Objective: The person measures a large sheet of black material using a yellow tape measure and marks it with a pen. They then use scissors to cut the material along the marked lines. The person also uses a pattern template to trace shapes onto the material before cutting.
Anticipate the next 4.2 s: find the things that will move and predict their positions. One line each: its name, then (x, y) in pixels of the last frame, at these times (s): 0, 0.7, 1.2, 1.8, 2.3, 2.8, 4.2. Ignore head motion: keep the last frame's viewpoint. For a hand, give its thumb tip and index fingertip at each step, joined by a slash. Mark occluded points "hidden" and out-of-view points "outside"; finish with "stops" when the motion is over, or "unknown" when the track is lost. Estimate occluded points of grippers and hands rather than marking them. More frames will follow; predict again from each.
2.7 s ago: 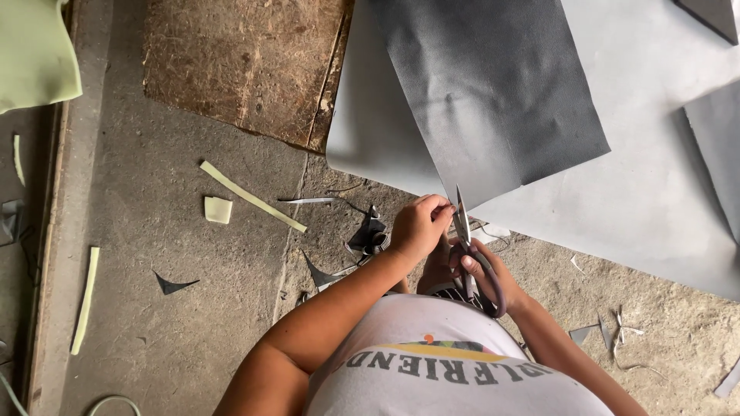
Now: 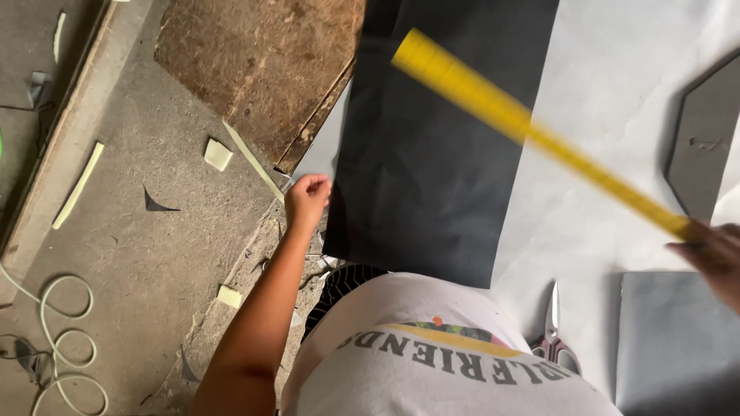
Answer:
long yellow measuring ruler: (601, 179) (577, 238) (580, 240) (579, 239) (562, 239) (553, 238) (547, 242)
slim silver and black pen: hidden (663, 245) (651, 250) (654, 249) (649, 252) (646, 251) (598, 236)
left hand: (329, 185)/(328, 182) (342, 189)/(336, 180) (336, 204)/(328, 191) stops
right hand: (671, 250)/(687, 222) (610, 252)/(605, 226) (595, 252)/(589, 230) (596, 249)/(591, 230) (594, 249)/(592, 229) (594, 246)/(596, 227) (584, 213)/(578, 200)

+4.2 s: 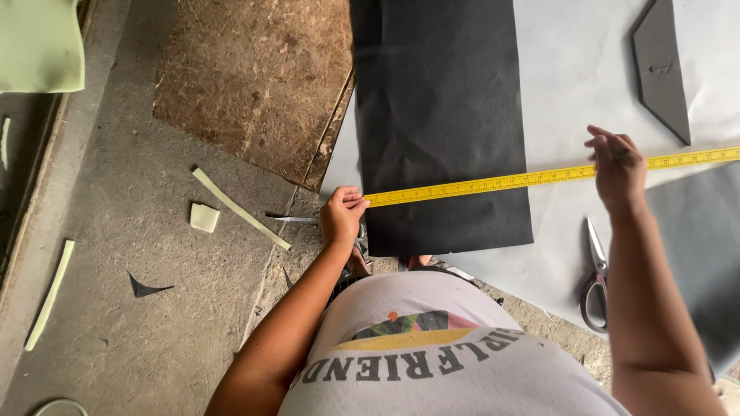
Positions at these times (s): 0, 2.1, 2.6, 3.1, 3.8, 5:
long yellow measuring ruler: (578, 172) (184, 131) (229, 209) (260, 206) (266, 204) (308, 180)
slim silver and black pen: (619, 153) hidden (540, 208) (537, 195) (498, 167) (406, 210)
left hand: (368, 203)/(358, 190) (201, 109)/(195, 139) (255, 200)/(232, 212) (271, 200)/(252, 213) (279, 200)/(252, 208) (300, 178)/(276, 176)
right hand: (600, 137)/(590, 130) (689, 150)/(672, 128) (528, 193)/(544, 204) (527, 183)/(541, 193) (549, 159)/(534, 153) (416, 207)/(427, 194)

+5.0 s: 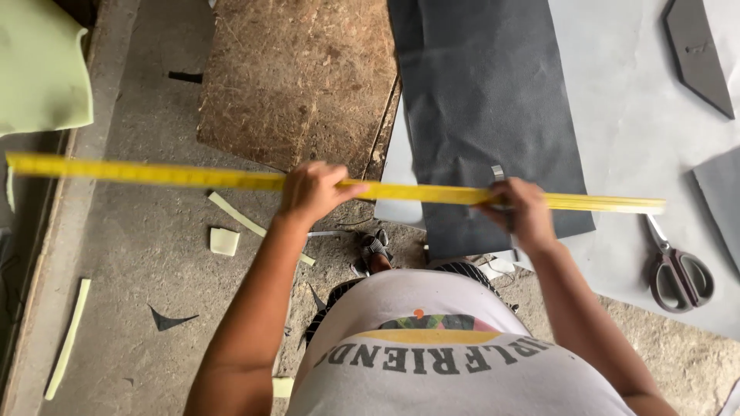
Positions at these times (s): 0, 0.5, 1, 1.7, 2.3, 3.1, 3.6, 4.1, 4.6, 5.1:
black rectangular sheet of material: (488, 116) (488, 116) (501, 128) (494, 135) (489, 144) (490, 147) (484, 129) (475, 122) (474, 115) (470, 102)
maroon-handled scissors: (666, 250) (666, 250) (666, 250) (659, 257) (463, 319) (446, 286) (432, 261) (426, 230) (417, 192) (405, 143)
slim silver and black pen: (505, 208) (596, 159) (664, 123) stops
thin black offcut strip: hidden hidden hidden hidden hidden hidden hidden hidden (414, 239) (405, 212)
left hand: (366, 189)/(338, 190) (423, 243)/(409, 238) (444, 255)/(431, 266) (430, 257)/(428, 265) (437, 255)/(433, 262) (434, 257)/(433, 260) (425, 258)/(424, 258) (420, 264)/(419, 264) (417, 268)/(415, 268) (409, 278)/(405, 276)

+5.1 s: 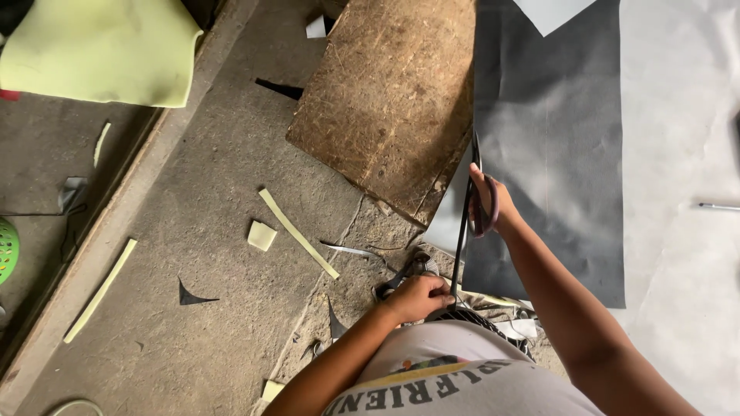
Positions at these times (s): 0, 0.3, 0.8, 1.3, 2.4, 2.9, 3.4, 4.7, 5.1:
black rectangular sheet of material: (549, 150) (549, 146) (559, 153) (550, 177) outside outside (639, 204) (505, 211) (535, 201)
maroon-handled scissors: (479, 173) (478, 152) (507, 136) (676, 283) (669, 285) stops
slim silver and black pen: (723, 208) (723, 208) (723, 208) (723, 208) (723, 208) (723, 208) hidden outside (734, 163)
dark gray trapezoid pattern template: outside outside outside outside outside outside outside outside (671, 135)
left hand: (454, 300)/(450, 297) (451, 304)/(448, 301) (450, 324)/(446, 317) (478, 282)/(467, 280) outside (526, 405)/(517, 392) (539, 283)/(533, 270) (432, 277)/(419, 271) (482, 190)/(483, 186)
right hand: (471, 164)/(469, 193) (471, 145)/(468, 176) (495, 129)/(495, 151) (661, 302)/(694, 298) unknown

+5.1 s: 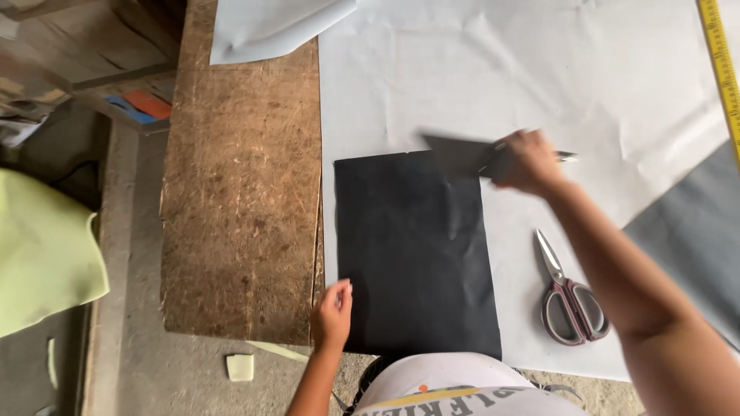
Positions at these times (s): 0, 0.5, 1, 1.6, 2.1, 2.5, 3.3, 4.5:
slim silver and black pen: (538, 156) (450, 162) (439, 162) (435, 164) (436, 163) (435, 162) (435, 162) (349, 178)
dark gray trapezoid pattern template: (474, 158) (396, 163) (383, 156) (382, 158) (383, 158) (383, 158) (384, 158) (392, 161)
left hand: (347, 288)/(347, 282) (345, 171)/(338, 155) (345, 166)/(344, 160) (341, 165)/(340, 160) (341, 165)/(334, 158) (342, 165)/(333, 157) (344, 164)/(337, 154) (382, 177)/(408, 161)
right hand: (498, 184)/(501, 146) (426, 196)/(427, 155) (416, 192)/(419, 155) (412, 193)/(415, 156) (412, 193)/(412, 157) (412, 192)/(411, 156) (413, 192)/(412, 156) (351, 182)/(346, 174)

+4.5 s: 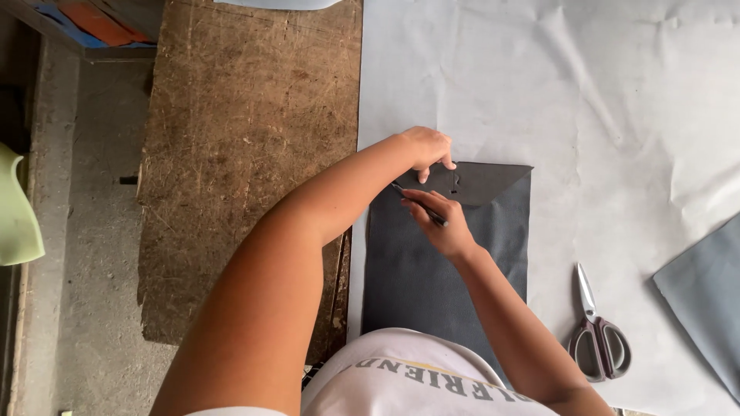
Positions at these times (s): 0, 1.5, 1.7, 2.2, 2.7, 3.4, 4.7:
slim silver and black pen: (419, 205) (451, 214) (479, 213) (562, 182) (513, 219) (560, 244) (552, 195)
dark gray trapezoid pattern template: (458, 183) (455, 180) (455, 180) (455, 180) (456, 180) (443, 227) (462, 181)
left hand: (418, 183)/(451, 170) (414, 179)/(458, 162) (413, 181)/(456, 168) (415, 179)/(456, 167) (439, 172)/(454, 162) (398, 271)/(403, 240) (391, 200)/(394, 192)
right hand: (412, 205)/(405, 193) (449, 214)/(436, 208) (475, 211)/(463, 206) (557, 177)/(545, 171) (509, 213)/(497, 207) (525, 250)/(537, 235) (518, 203)/(530, 198)

